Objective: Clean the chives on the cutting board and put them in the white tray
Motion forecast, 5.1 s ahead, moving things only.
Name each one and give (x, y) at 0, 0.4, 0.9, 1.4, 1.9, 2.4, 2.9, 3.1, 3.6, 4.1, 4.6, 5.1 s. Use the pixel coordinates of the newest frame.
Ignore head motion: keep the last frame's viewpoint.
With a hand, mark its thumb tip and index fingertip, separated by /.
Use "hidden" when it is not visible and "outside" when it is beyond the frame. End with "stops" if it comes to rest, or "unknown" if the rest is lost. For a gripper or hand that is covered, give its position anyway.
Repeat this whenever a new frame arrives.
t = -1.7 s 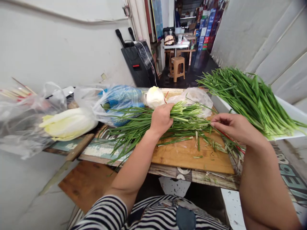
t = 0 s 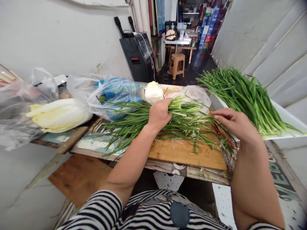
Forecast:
left hand: (168, 110)/(173, 101) (168, 110)/(173, 101) (168, 111)/(173, 101) (167, 111)/(173, 102) (168, 112)/(174, 103) (179, 115)/(180, 116) (184, 118)/(179, 118) (183, 116)/(182, 115) (182, 115)/(180, 114) (184, 116)/(179, 117) (183, 117)/(181, 114) (183, 118)/(182, 114)
right hand: (214, 116)/(212, 116) (207, 127)/(206, 129) (211, 124)/(211, 125) (181, 139)/(178, 127) (191, 114)/(190, 114) (189, 113)/(190, 114) (185, 111)/(188, 119) (187, 108)/(186, 119) (190, 110)/(188, 117) (185, 116)/(188, 120) (189, 114)/(188, 111) (186, 114)/(188, 121)

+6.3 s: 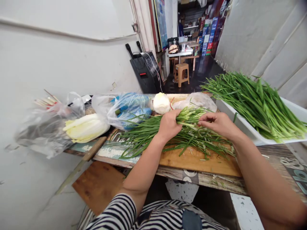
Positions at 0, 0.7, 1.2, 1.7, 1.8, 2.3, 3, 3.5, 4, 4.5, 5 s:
right hand: (198, 122)/(198, 124) (201, 119)/(199, 117) (203, 115)/(202, 117) (196, 124)/(196, 126) (194, 124)/(193, 125) (198, 118)/(199, 120) (198, 120)/(198, 120) (198, 112)/(200, 118) (200, 116)/(197, 119) (198, 121)/(195, 121) (193, 122)/(192, 124)

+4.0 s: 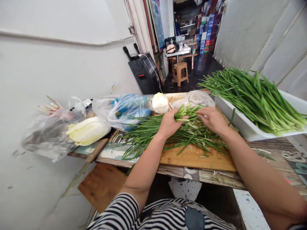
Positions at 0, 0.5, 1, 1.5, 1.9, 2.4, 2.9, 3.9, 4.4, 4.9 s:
bunch of green chives: (159, 124) (160, 123) (161, 124) (160, 123) (161, 123) (160, 122) (157, 107) (301, 94) outside outside
left hand: (187, 117)/(185, 115) (186, 118)/(184, 118) (187, 120)/(186, 119) (187, 119)/(186, 118) (188, 120)/(185, 121) (186, 117)/(183, 116) (166, 74)/(156, 76) (277, 111)/(291, 111) outside (295, 107)/(305, 110)
right hand: (199, 114)/(196, 116) (197, 118)/(194, 118) (191, 120)/(190, 122) (192, 119)/(191, 120) (197, 110)/(199, 116) (190, 123)/(186, 114) (177, 139)/(176, 126) unknown

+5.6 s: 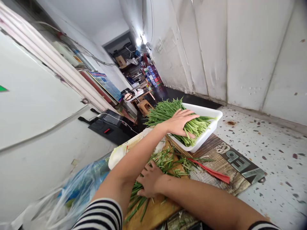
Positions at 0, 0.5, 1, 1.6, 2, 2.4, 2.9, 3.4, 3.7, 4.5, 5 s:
thinner bunch of green chives: (137, 187) (137, 187) (137, 187) (129, 179) (131, 183) (124, 186) (130, 184) (128, 188) (128, 188) (125, 182) (123, 183)
clear plastic bag: (143, 137) (143, 137) (143, 137) (143, 137) (143, 137) (143, 137) (154, 136) (150, 134) stops
left hand: (193, 137)/(199, 117) (184, 133)/(192, 112) (154, 140)/(156, 129) (158, 191)/(157, 182) (159, 178)/(162, 179) (150, 179)/(153, 175) (151, 176)/(141, 158) (150, 180)/(143, 163) (150, 182)/(139, 162) (148, 164)/(148, 160) (145, 165)/(148, 160)
right hand: (135, 195)/(136, 177) (135, 195)/(136, 178) (138, 189)/(136, 174) (153, 154)/(139, 149) (150, 156)/(148, 151) (146, 161)/(141, 156) (153, 147)/(156, 144) (147, 140)/(148, 135) (145, 151)/(147, 148) (152, 155)/(154, 156) (148, 160)/(151, 159)

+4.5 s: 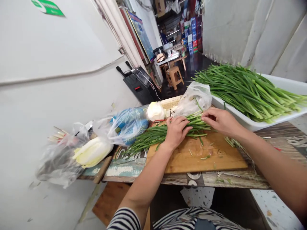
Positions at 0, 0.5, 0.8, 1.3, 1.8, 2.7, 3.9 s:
left hand: (191, 126)/(190, 123) (189, 126)/(192, 122) (190, 126)/(192, 123) (188, 124)/(190, 122) (188, 124)/(189, 122) (192, 134)/(193, 134) (189, 127)/(192, 123)
right hand: (201, 119)/(201, 121) (197, 122)/(198, 123) (195, 123)/(195, 123) (206, 108)/(209, 118) (200, 121)/(206, 129) (198, 131)/(199, 134) (200, 116)/(200, 119)

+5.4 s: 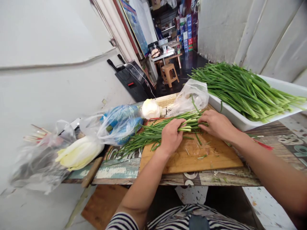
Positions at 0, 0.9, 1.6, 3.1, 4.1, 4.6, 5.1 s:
left hand: (184, 124)/(186, 122) (181, 127)/(186, 123) (180, 126)/(184, 123) (183, 129)/(188, 125) (183, 132)/(191, 127) (181, 131)/(188, 126) (178, 131)/(185, 125)
right hand: (199, 125)/(199, 125) (195, 121)/(193, 123) (197, 121)/(204, 126) (200, 117)/(202, 122) (195, 117)/(200, 123) (191, 126)/(190, 127) (201, 127)/(199, 130)

